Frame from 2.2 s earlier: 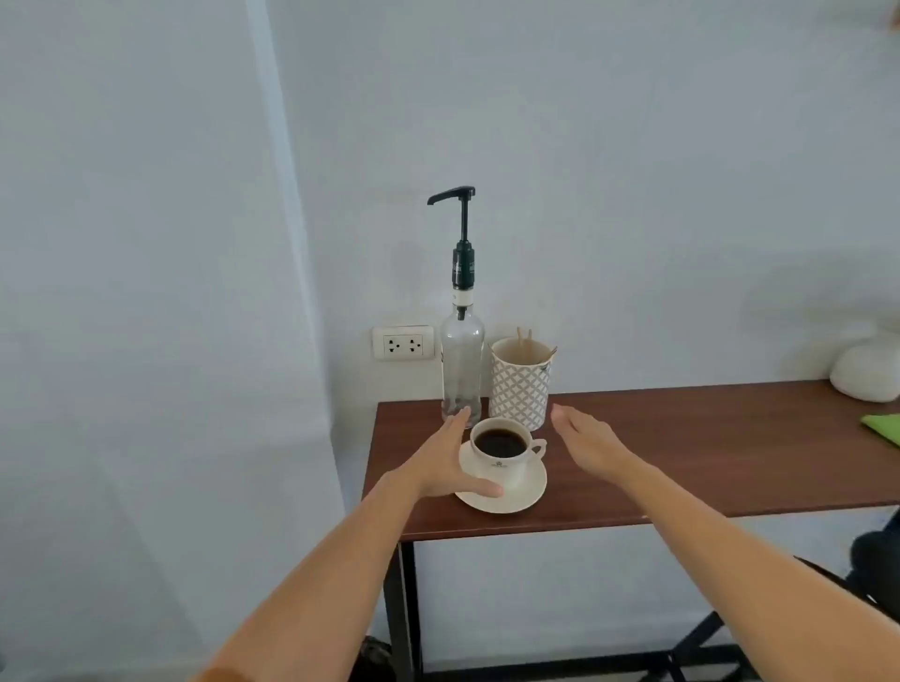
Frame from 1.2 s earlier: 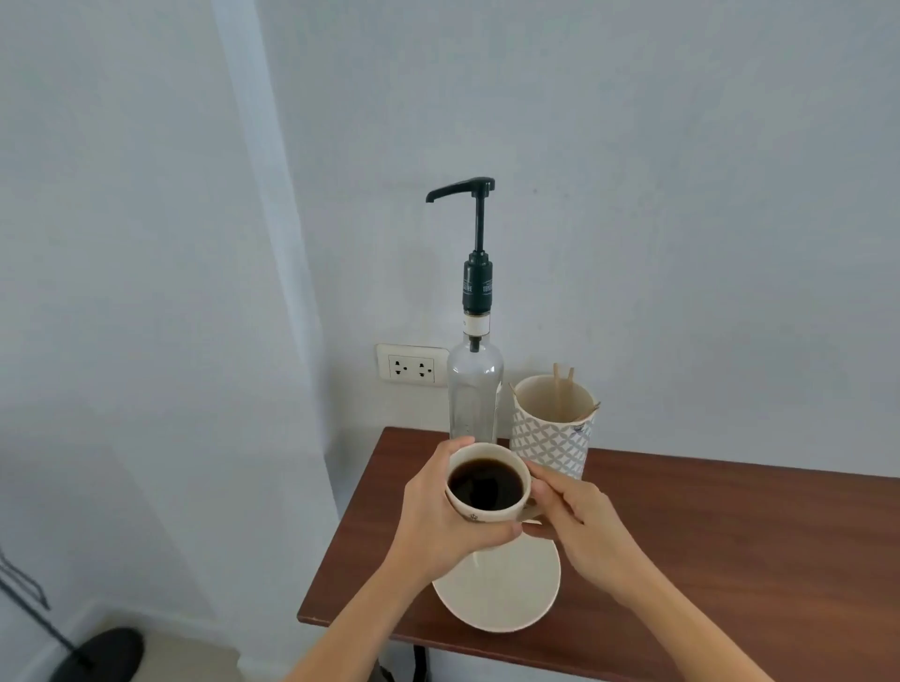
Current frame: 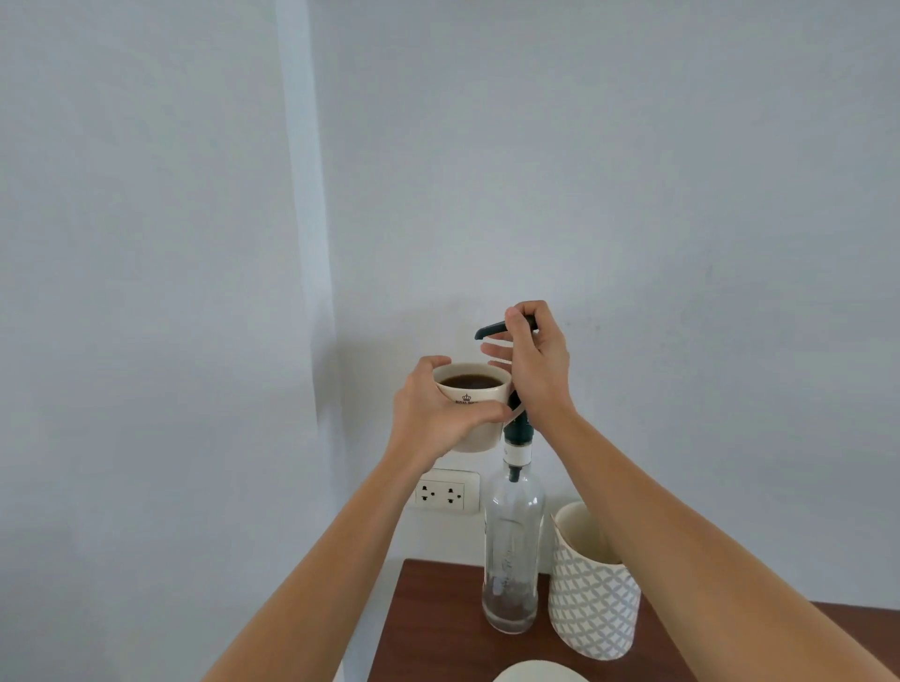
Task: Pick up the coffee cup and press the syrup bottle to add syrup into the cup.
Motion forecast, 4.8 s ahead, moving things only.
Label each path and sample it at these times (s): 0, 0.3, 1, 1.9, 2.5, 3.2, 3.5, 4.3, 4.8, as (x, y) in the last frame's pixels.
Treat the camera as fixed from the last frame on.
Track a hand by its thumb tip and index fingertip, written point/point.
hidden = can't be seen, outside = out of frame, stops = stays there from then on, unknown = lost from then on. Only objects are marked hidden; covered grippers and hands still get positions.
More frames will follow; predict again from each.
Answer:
right hand: (514, 311)/(506, 322) (515, 317)/(507, 326) (518, 321)/(505, 329) (521, 326)/(505, 332) (522, 327)/(506, 335) (523, 333)/(505, 341) (520, 333)/(501, 344) (517, 320)/(507, 333) (520, 322)/(505, 331)

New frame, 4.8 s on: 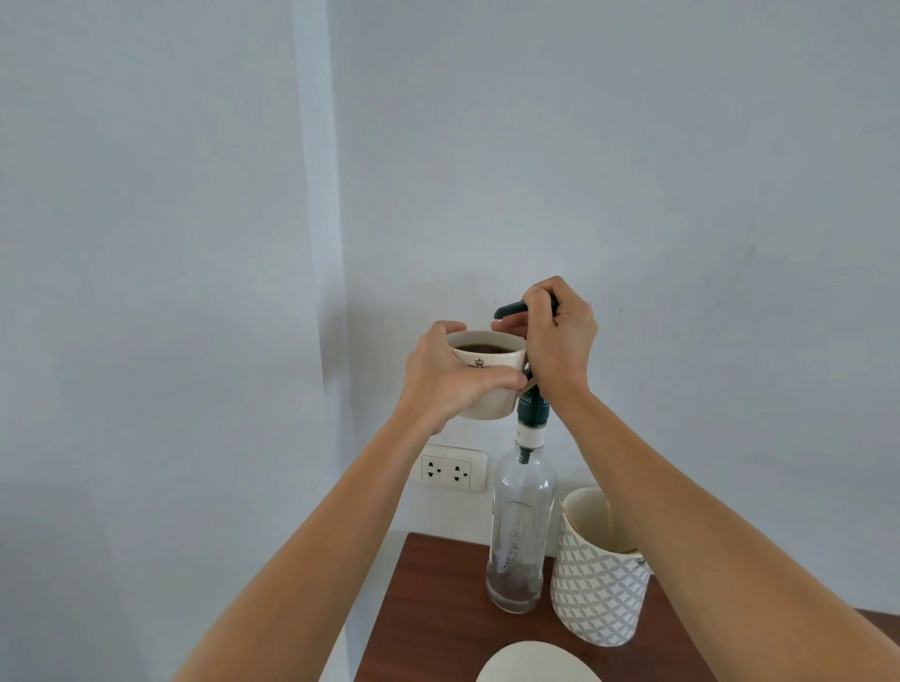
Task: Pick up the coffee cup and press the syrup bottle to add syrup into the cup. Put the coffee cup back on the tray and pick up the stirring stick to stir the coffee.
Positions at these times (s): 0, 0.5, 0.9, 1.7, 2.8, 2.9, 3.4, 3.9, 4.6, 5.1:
white coffee cup: (487, 374) (486, 379) (486, 382) (485, 381) (509, 469) (514, 498) (552, 658) outside outside outside
wooden stirring stick: hidden hidden hidden hidden hidden hidden hidden hidden (642, 553) (674, 473)
left hand: (524, 374)/(467, 325) (523, 379)/(469, 333) (524, 381)/(469, 334) (527, 384)/(469, 335) (560, 500)/(493, 415) (567, 539)/(498, 446) outside/(543, 606) outside/(558, 644) outside/(533, 639) outside/(524, 638)
right hand: (538, 302)/(522, 311) (539, 309)/(522, 317) (539, 310)/(522, 319) (539, 312)/(520, 325) (570, 441)/(543, 463) (577, 475)/(549, 492) (607, 640)/(578, 642) outside/(583, 671) (661, 548)/(652, 543) (731, 419)/(729, 424)

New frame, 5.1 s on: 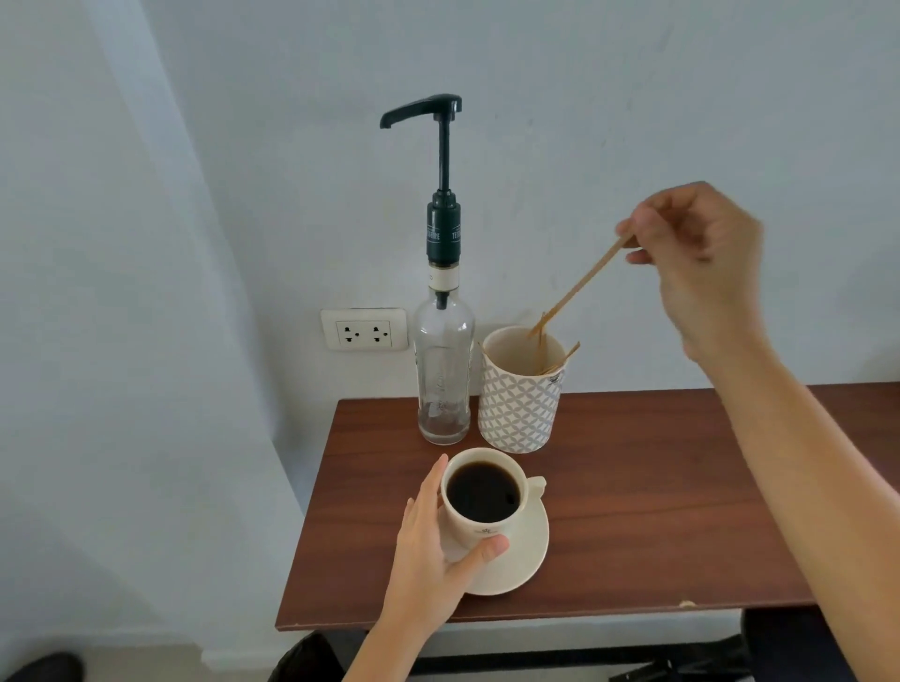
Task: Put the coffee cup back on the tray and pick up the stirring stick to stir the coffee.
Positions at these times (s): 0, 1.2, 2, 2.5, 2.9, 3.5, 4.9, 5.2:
wooden stirring stick: (584, 280) (475, 462) (501, 469) (493, 470) (514, 466) (480, 470) (475, 462) (517, 469)
right hand: (640, 215)/(638, 217) (475, 436)/(470, 448) (496, 440)/(497, 462) (490, 447)/(485, 466) (504, 441)/(502, 461) (479, 446)/(476, 461) (476, 434)/(473, 450) (513, 439)/(514, 460)

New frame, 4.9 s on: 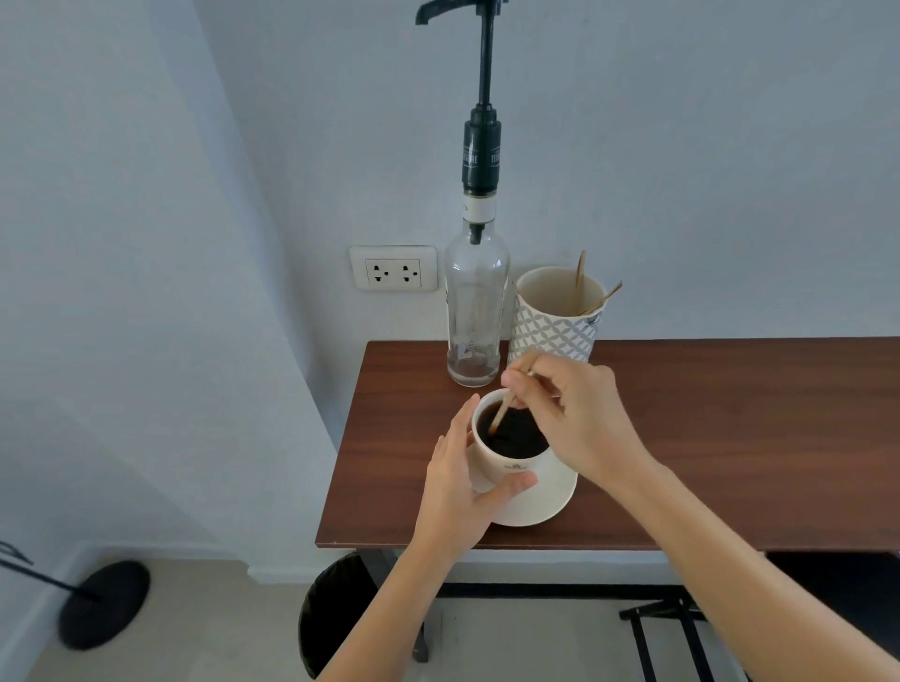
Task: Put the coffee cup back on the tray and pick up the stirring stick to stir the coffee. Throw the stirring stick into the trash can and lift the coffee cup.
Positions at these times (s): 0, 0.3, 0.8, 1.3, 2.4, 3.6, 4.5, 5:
wooden stirring stick: (508, 399) (550, 408) (528, 408) (518, 407) (549, 401) (471, 378) hidden hidden
left hand: (538, 469)/(484, 395) (540, 468)/(486, 394) (540, 470)/(484, 397) (539, 470)/(487, 394) (537, 471)/(484, 397) (228, 398)/(221, 374) (209, 390)/(198, 355) (261, 374)/(233, 334)
right hand: (510, 372)/(506, 388) (547, 378)/(548, 399) (526, 383)/(526, 402) (520, 383)/(515, 398) (545, 374)/(547, 395) (517, 345)/(490, 361) (276, 530)/(290, 513) (317, 475)/(322, 452)

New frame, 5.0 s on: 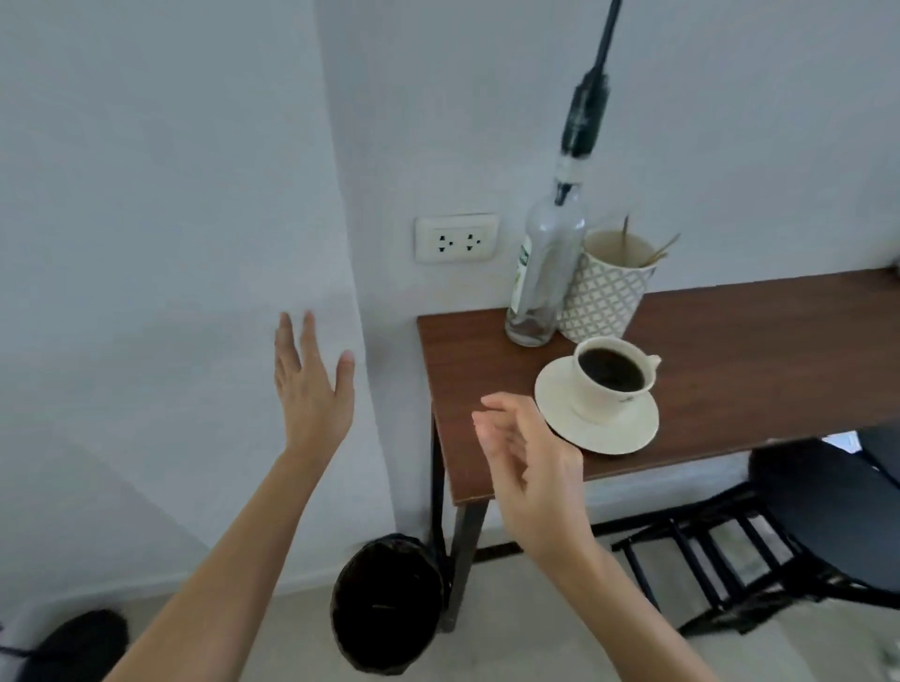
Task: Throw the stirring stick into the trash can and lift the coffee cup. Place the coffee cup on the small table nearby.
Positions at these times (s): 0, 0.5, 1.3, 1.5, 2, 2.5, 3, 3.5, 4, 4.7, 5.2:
white coffee cup: (609, 380) (609, 380) (635, 427) (644, 441) (641, 504) outside hidden hidden hidden hidden hidden
white saucer: (596, 406) (596, 406) (609, 455) (618, 470) (610, 525) outside hidden hidden hidden hidden hidden
left hand: (346, 354)/(307, 316) (580, 411)/(541, 376) (600, 462)/(565, 418) (611, 482)/(573, 433) (621, 576)/(556, 516) outside unknown
right hand: (488, 426)/(483, 406) (645, 410)/(653, 394) (660, 475)/(664, 428) (670, 492)/(669, 441) (678, 548)/(656, 475) outside unknown

